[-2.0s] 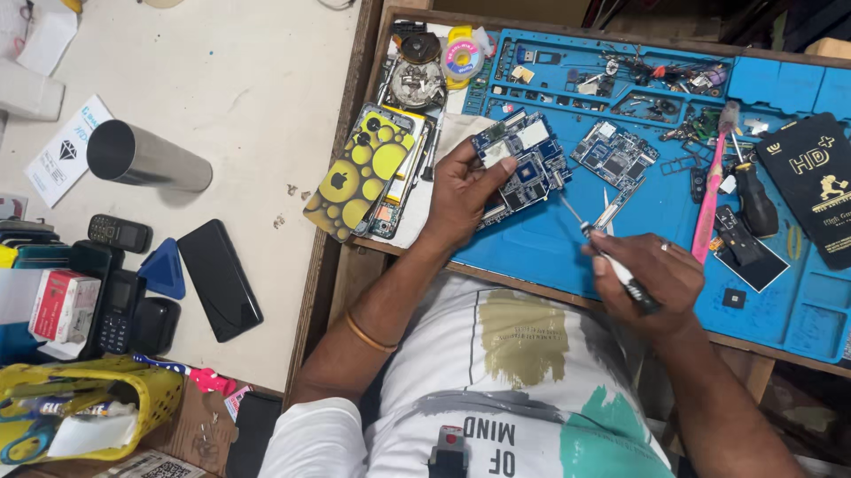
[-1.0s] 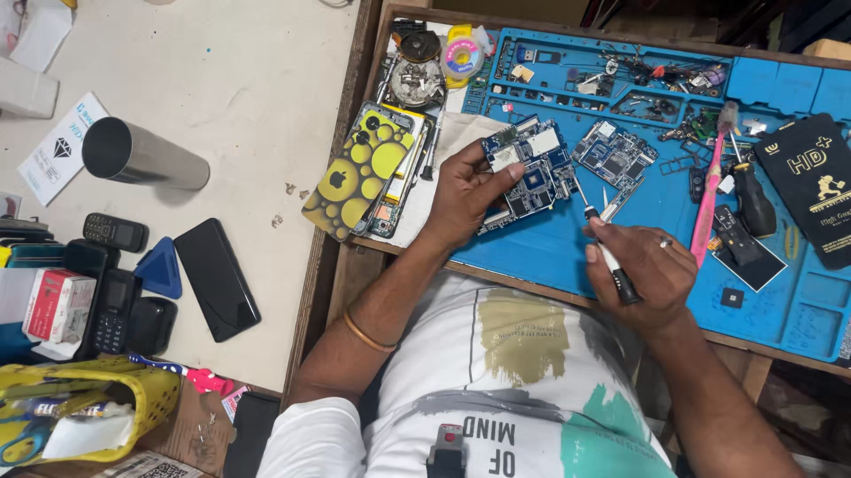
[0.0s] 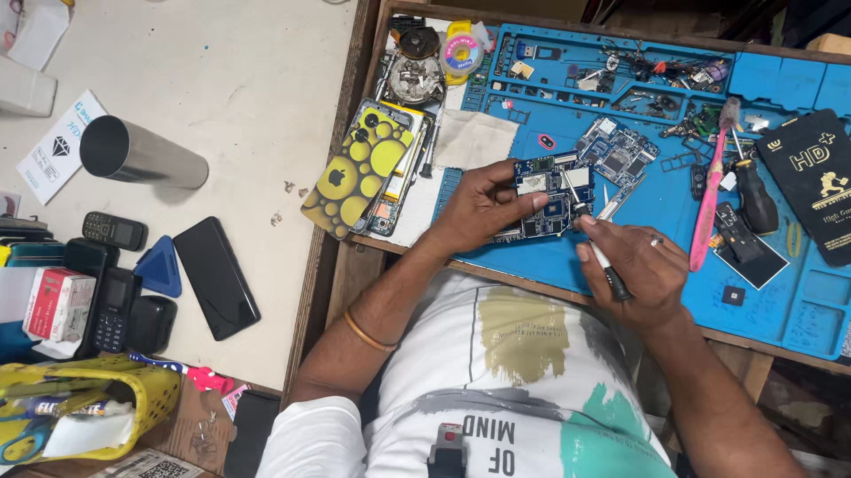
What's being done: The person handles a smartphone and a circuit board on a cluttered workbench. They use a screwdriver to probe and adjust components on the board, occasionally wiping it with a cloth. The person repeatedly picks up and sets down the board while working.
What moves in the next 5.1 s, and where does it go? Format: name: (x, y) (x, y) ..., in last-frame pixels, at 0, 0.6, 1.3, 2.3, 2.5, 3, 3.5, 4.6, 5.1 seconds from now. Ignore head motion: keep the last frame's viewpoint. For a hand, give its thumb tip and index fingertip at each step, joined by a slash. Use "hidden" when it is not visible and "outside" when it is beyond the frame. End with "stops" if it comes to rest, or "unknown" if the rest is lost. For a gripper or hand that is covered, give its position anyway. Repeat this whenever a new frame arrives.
blue circuit board with silver shields: (551, 195) (551, 195) (552, 200) (547, 184) (552, 184) (568, 200) (554, 174) (575, 168) (573, 167)
black and white precision screwdriver: (596, 244) (597, 244) (610, 238) (618, 223) (592, 229) (634, 216) (606, 223) (640, 217) (639, 216)
left hand: (539, 204)/(545, 186) (541, 203)/(545, 190) (538, 206)/(549, 182) (532, 182)/(528, 139) (532, 184)/(528, 148) (530, 177)/(538, 165) (509, 151)/(524, 143) (521, 170)/(532, 139) (543, 218)/(533, 130)
right hand: (584, 242)/(589, 221) (586, 241)/(589, 219) (598, 237)/(599, 211) (600, 229)/(606, 202) (575, 237)/(572, 233) (611, 207)/(602, 209) (584, 221)/(578, 219) (614, 206)/(605, 209) (614, 207)/(607, 208)

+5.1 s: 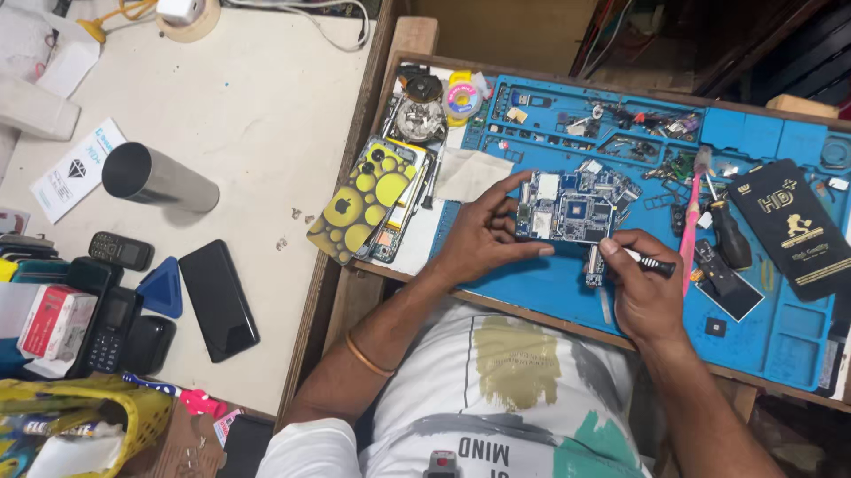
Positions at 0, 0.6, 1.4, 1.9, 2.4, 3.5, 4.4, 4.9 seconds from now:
blue circuit board with silver shields: (568, 208) (558, 215) (554, 217) (549, 203) (536, 194) (531, 190) (571, 216) (627, 189)
black and white precision screwdriver: (630, 255) (625, 257) (621, 259) (604, 264) (598, 265) (596, 265) (632, 257) (680, 247)
left hand: (541, 254)/(532, 174) (546, 261)/(533, 177) (545, 259)/(525, 181) (540, 246)/(523, 162) (535, 235)/(509, 156) (529, 232)/(501, 150) (537, 248)/(516, 161) (494, 255)/(485, 233)
right hand: (607, 246)/(600, 247) (602, 249)/(597, 251) (598, 249)/(591, 253) (589, 258)/(581, 261) (580, 265)/(575, 258) (565, 270)/(578, 252) (610, 249)/(607, 245) (661, 230)/(662, 229)

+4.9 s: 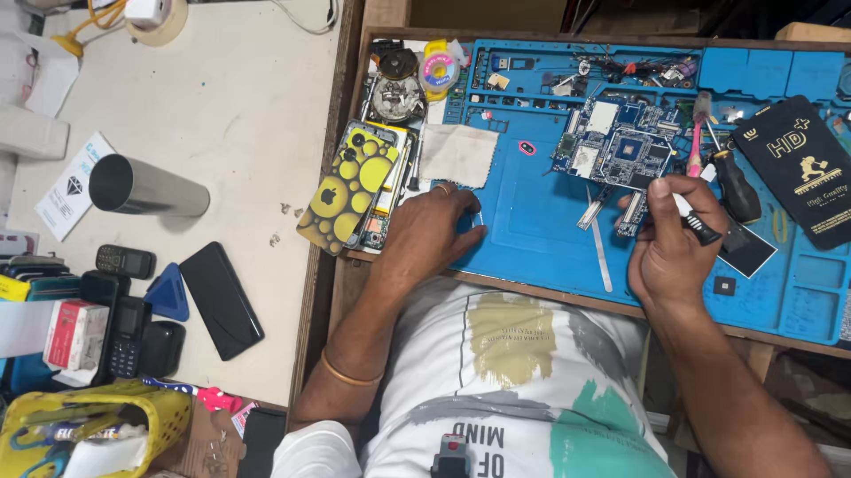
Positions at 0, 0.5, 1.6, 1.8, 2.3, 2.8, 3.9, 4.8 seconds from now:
blue circuit board with silver shields: (617, 146) (612, 147) (601, 151) (601, 149) (598, 151) (595, 154) stops
black and white precision screwdriver: (678, 203) (674, 204) (665, 206) (664, 203) (663, 205) (660, 207) stops
small white cloth: (457, 154) (456, 156) (332, 58) (350, 63) (369, 59) (375, 60) (370, 51) (420, 52)
left hand: (483, 232)/(471, 210) (457, 190)/(457, 168) (319, 78)/(300, 29) (339, 65)/(343, 40) (365, 71)/(362, 56) (372, 56)/(370, 60) (348, 18)/(341, 17) (380, 30)/(364, 13)
right hand: (657, 187)/(658, 186) (652, 186)/(650, 186) (641, 189)/(640, 193) (640, 188)/(639, 190) (638, 188)/(637, 188) (636, 191)/(633, 192) stops

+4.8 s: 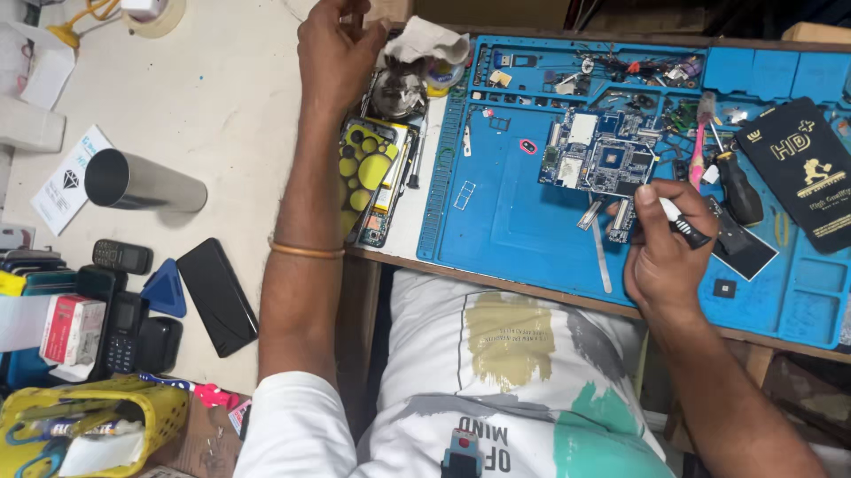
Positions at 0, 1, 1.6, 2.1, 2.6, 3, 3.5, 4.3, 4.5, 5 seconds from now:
blue circuit board with silver shields: (601, 154) (571, 167) (553, 174) (551, 173) (541, 182) (541, 181) (549, 176) stops
black and white precision screwdriver: (669, 210) (643, 208) (620, 212) (618, 213) (605, 223) (609, 220) (625, 213) stops
small white cloth: (425, 42) (429, 48) (429, 48) (429, 48) (429, 48) (429, 48) (429, 48) (429, 48) (445, 44) (445, 45)
left hand: (385, 19)/(368, 1) (545, 161)/(555, 128) (529, 174)/(531, 138) (528, 172)/(529, 136) (524, 165)/(524, 138) (525, 169)/(524, 132) (551, 225)/(531, 135) (502, 135)/(480, 60) (454, 94)/(446, 32) (439, 77)/(430, 65)
right hand: (644, 192)/(642, 191) (616, 198)/(611, 197) (593, 207)/(591, 197) (591, 211)/(589, 200) (572, 228)/(576, 218) (584, 216)/(581, 209) (598, 207)/(593, 201) stops

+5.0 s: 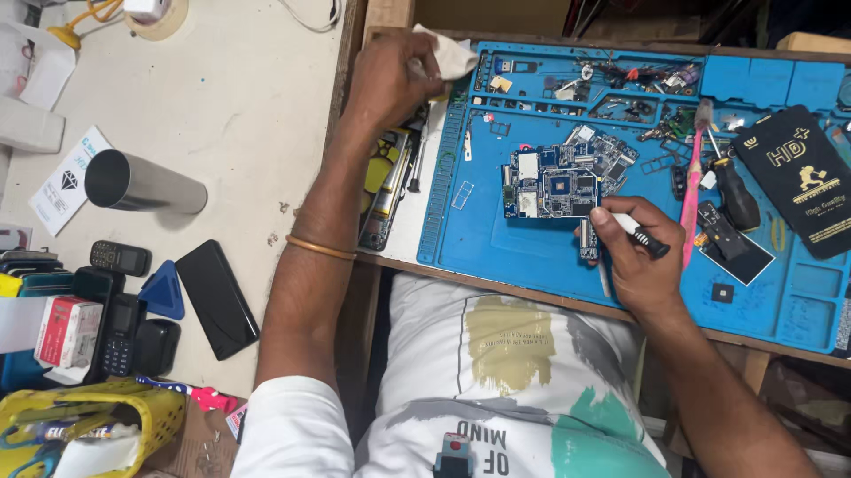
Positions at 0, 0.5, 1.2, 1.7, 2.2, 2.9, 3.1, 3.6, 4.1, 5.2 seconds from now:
blue circuit board with silver shields: (552, 182) (552, 184) (550, 184) (550, 183) (557, 180) (548, 187) (547, 187) (557, 194) (571, 214) (545, 181)
black and white precision screwdriver: (624, 220) (623, 222) (621, 223) (621, 221) (630, 218) (620, 223) (619, 224) (628, 219) (641, 220) (610, 225)
small white cloth: (447, 54) (353, 14) (381, 44) (385, 43) (376, 67) stops
left hand: (439, 85)/(431, 73) (363, 19)/(355, 6) (396, 59)/(386, 38) (396, 52)/(386, 31) (439, 51)/(433, 30) (538, 231)/(509, 145) (539, 231)/(509, 144) (540, 237)/(522, 155) (546, 249)/(538, 179) (537, 223)/(506, 143)
right hand: (598, 213)/(593, 210) (598, 215)/(594, 212) (596, 217)/(593, 212) (596, 215)/(593, 210) (606, 210)/(598, 209) (595, 214)/(591, 214) (594, 214)/(590, 215) (605, 213)/(605, 206) (619, 210)/(612, 210) (584, 228)/(581, 216)

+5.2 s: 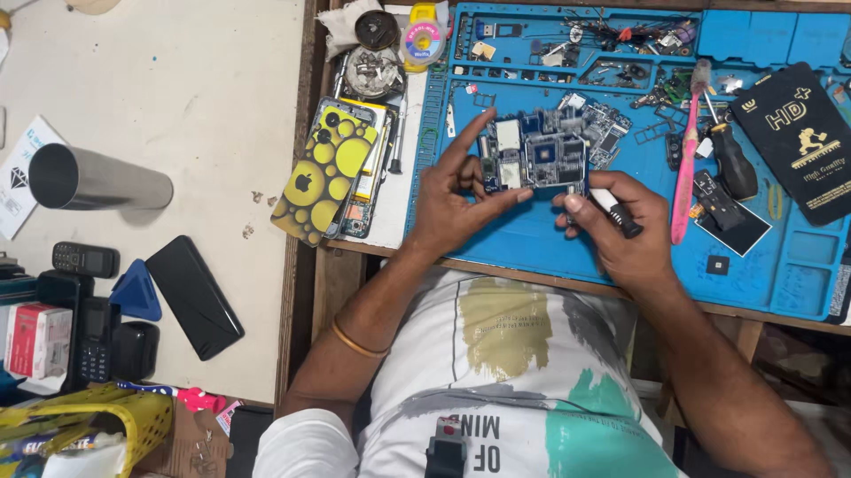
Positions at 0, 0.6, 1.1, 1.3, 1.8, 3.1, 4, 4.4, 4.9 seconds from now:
blue circuit board with silver shields: (535, 151) (525, 137) (524, 137) (524, 139) (521, 135) (530, 138) (534, 135) (528, 138) (521, 136)
left hand: (525, 198)/(491, 110) (519, 189)/(473, 103) (518, 189)/(471, 104) (518, 189)/(472, 106) (515, 186)/(467, 103) (521, 192)/(478, 106) (518, 180)/(483, 95) (512, 166)/(487, 98) (509, 161)/(481, 96)
right hand: (576, 202)/(572, 189) (570, 210)/(572, 186) (565, 211)/(575, 185) (562, 211)/(575, 185) (560, 213)/(586, 173) (564, 211)/(596, 159) (571, 203)/(598, 161) (567, 207)/(590, 166) (563, 206)/(583, 162)

